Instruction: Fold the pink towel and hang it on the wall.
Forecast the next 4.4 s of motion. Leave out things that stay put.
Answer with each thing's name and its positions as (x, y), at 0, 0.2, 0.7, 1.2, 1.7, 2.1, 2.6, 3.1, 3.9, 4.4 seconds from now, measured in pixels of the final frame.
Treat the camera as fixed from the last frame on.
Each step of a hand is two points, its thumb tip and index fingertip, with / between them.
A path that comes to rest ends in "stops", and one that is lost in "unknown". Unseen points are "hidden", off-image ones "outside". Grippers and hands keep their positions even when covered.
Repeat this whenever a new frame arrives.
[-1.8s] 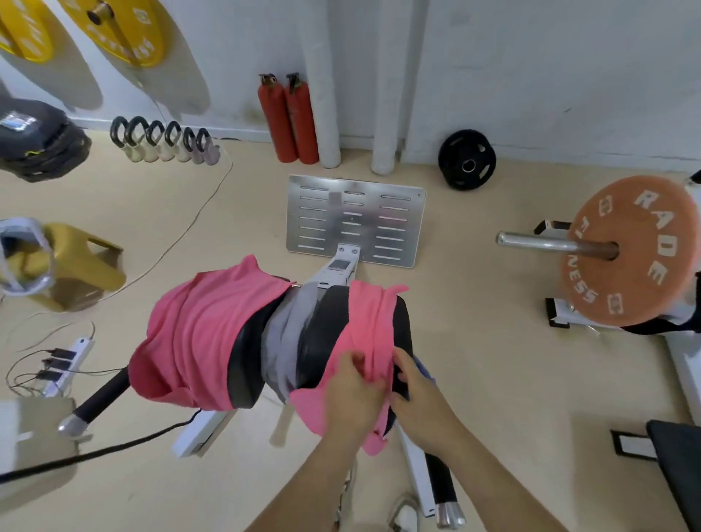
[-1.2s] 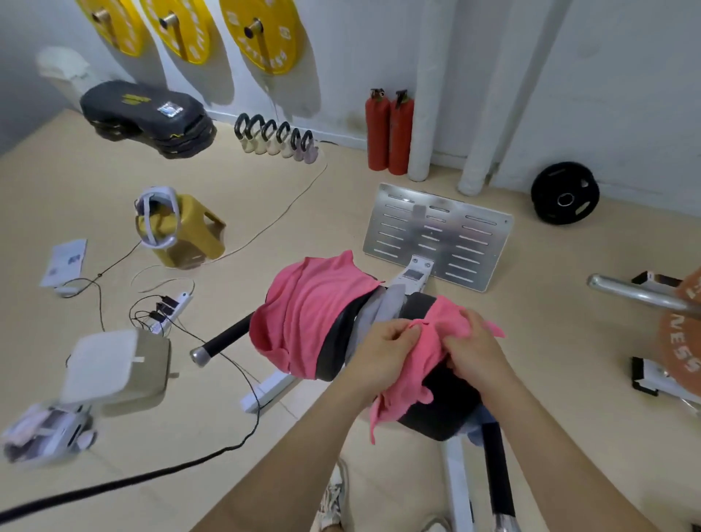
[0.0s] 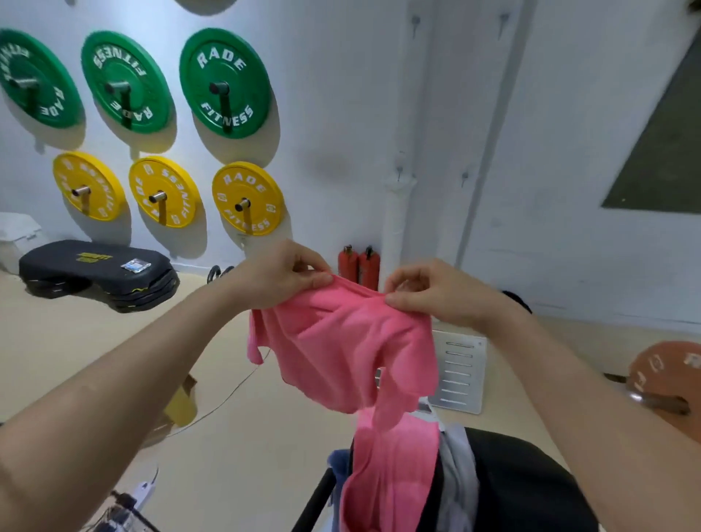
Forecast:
pink towel: (345, 342) (312, 338) (321, 336) (378, 314) (379, 351) (400, 335) (409, 423) (388, 372) (427, 354) (428, 344)
left hand: (330, 276)/(334, 280) (306, 255)/(314, 257) (364, 244)/(366, 244) (314, 228)/(307, 235) (286, 298)/(297, 302) (304, 295)/(312, 291) (366, 429)/(366, 432) (322, 325)/(325, 325) (430, 305)/(437, 299) (462, 287)/(465, 295)
right hand: (383, 299)/(383, 299) (356, 310)/(370, 301) (377, 261)/(363, 289) (430, 299)/(428, 312) (486, 308)/(482, 309) (513, 314)/(510, 315) (447, 472)/(438, 466) (472, 382)/(461, 377) (447, 306)/(443, 312) (453, 293)/(443, 279)

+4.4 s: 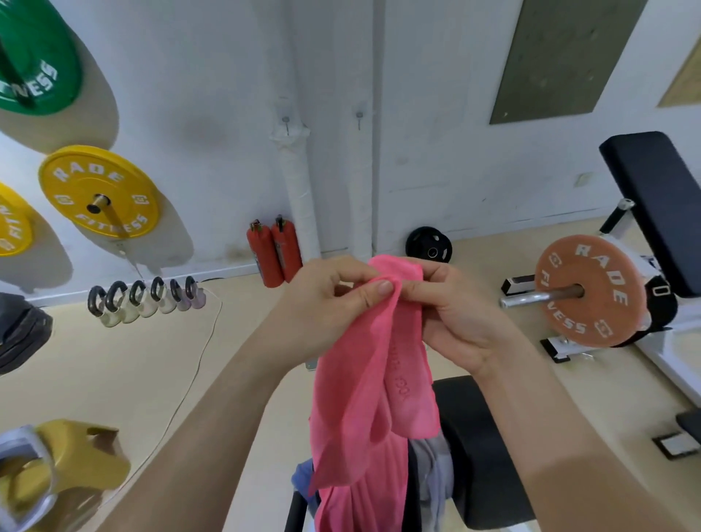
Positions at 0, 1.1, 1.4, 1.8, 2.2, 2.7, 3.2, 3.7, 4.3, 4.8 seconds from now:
pink towel: (372, 367) (394, 372) (406, 354) (445, 330) (450, 330) (418, 288) (444, 344) (438, 417) (442, 423) (448, 415)
left hand: (399, 283)/(405, 291) (408, 275)/(385, 287) (422, 352)/(392, 339) (428, 411)/(403, 402) (369, 298)/(341, 304) (354, 261)/(353, 260) (375, 371)/(381, 367) (378, 451)/(366, 462) (372, 447)/(368, 438) (371, 454)/(391, 437)
right hand: (387, 287)/(369, 266) (396, 271)/(376, 281) (419, 237)/(413, 245) (490, 214)/(481, 226) (535, 237)/(524, 252) (493, 241)/(486, 246) (516, 347)/(517, 362) (508, 450)/(507, 444) (504, 481)/(509, 472) (520, 446)/(517, 445)

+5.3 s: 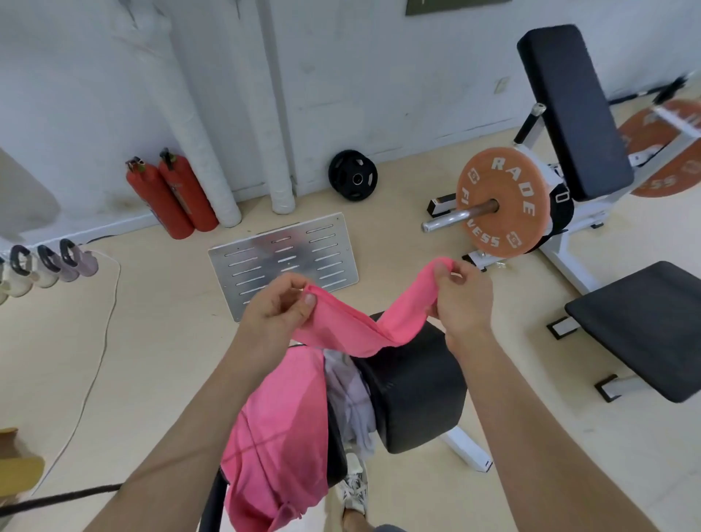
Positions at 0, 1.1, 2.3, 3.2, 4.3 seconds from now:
pink towel: (367, 329) (325, 364) (290, 348) (306, 323) (303, 289)
left hand: (313, 296)/(320, 294) (325, 311)/(330, 309) (271, 239)/(265, 214) (235, 232)/(247, 219) (228, 207)/(245, 198)
right hand: (440, 264)/(432, 262) (334, 233)/(330, 227) (267, 241)/(267, 219) (390, 235)/(354, 212) (359, 243)/(375, 244)

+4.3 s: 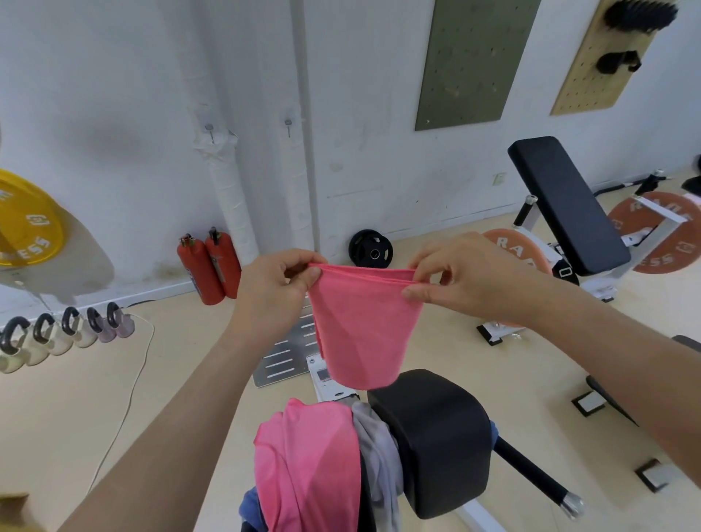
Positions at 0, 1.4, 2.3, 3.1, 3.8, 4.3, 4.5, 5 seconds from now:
pink towel: (364, 324) (434, 433) (435, 431) (432, 435) (372, 423) (277, 475) (288, 427) (149, 440)
left hand: (315, 268)/(329, 262) (429, 494)/(434, 493) (394, 409)/(399, 410) (387, 411)/(396, 413) (400, 391)/(390, 364) (284, 383)/(298, 390) (243, 315)/(267, 331) (104, 374)/(107, 365)
right hand: (404, 291)/(413, 293) (505, 476)/(502, 487) (448, 394)/(449, 394) (451, 400)/(442, 402) (384, 377)/(388, 347) (340, 451)/(320, 405) (356, 412)/(346, 400) (130, 434)/(152, 425)

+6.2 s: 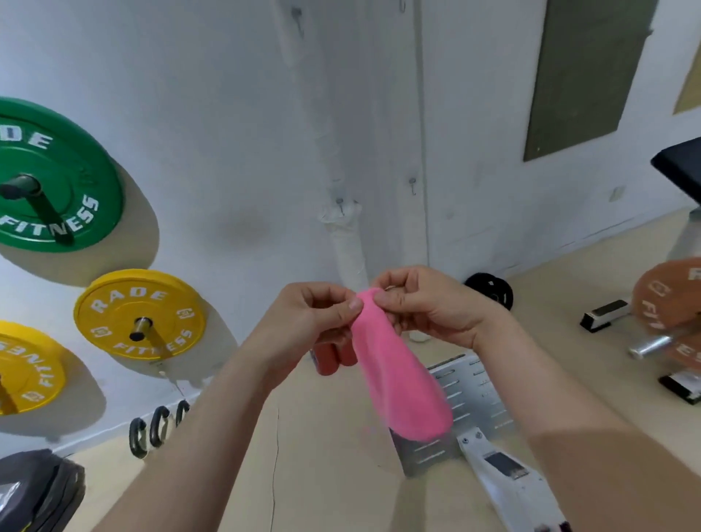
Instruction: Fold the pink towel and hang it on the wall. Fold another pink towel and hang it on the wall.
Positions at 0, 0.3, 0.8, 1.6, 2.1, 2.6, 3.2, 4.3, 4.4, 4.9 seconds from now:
pink towel: (396, 373) (356, 272) (303, 159) (307, 64) (320, 75) stops
left hand: (365, 304)/(361, 314) (342, 216)/(347, 222) (291, 114)/(298, 114) (297, 27)/(297, 24) (301, 55)/(302, 41) (279, 95)/(284, 90) (342, 204)/(347, 204) outside outside outside
right hand: (368, 305)/(367, 302) (349, 216)/(349, 214) (298, 113)/(298, 113) (306, 26)/(312, 23) (296, 40)/(302, 54) (329, 55)/(325, 65) (377, 212)/(382, 217) outside outside outside

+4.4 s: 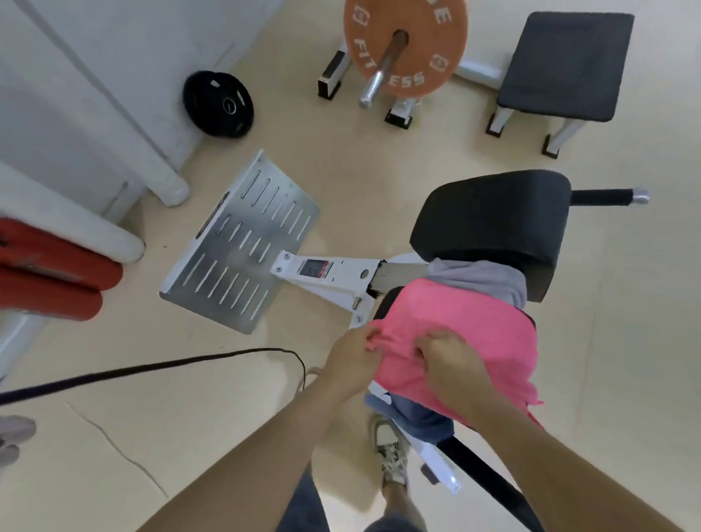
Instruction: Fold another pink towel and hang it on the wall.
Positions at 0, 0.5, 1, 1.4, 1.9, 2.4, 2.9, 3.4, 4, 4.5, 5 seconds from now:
pink towel: (460, 340) (480, 392) outside outside outside outside hidden (535, 284) (656, 329) (614, 209) (515, 260)
left hand: (379, 346)/(388, 329) (428, 344)/(434, 334) (542, 491)/(529, 486) outside unknown
right hand: (423, 348)/(415, 349) (451, 364)/(439, 328) (560, 482)/(574, 478) unknown

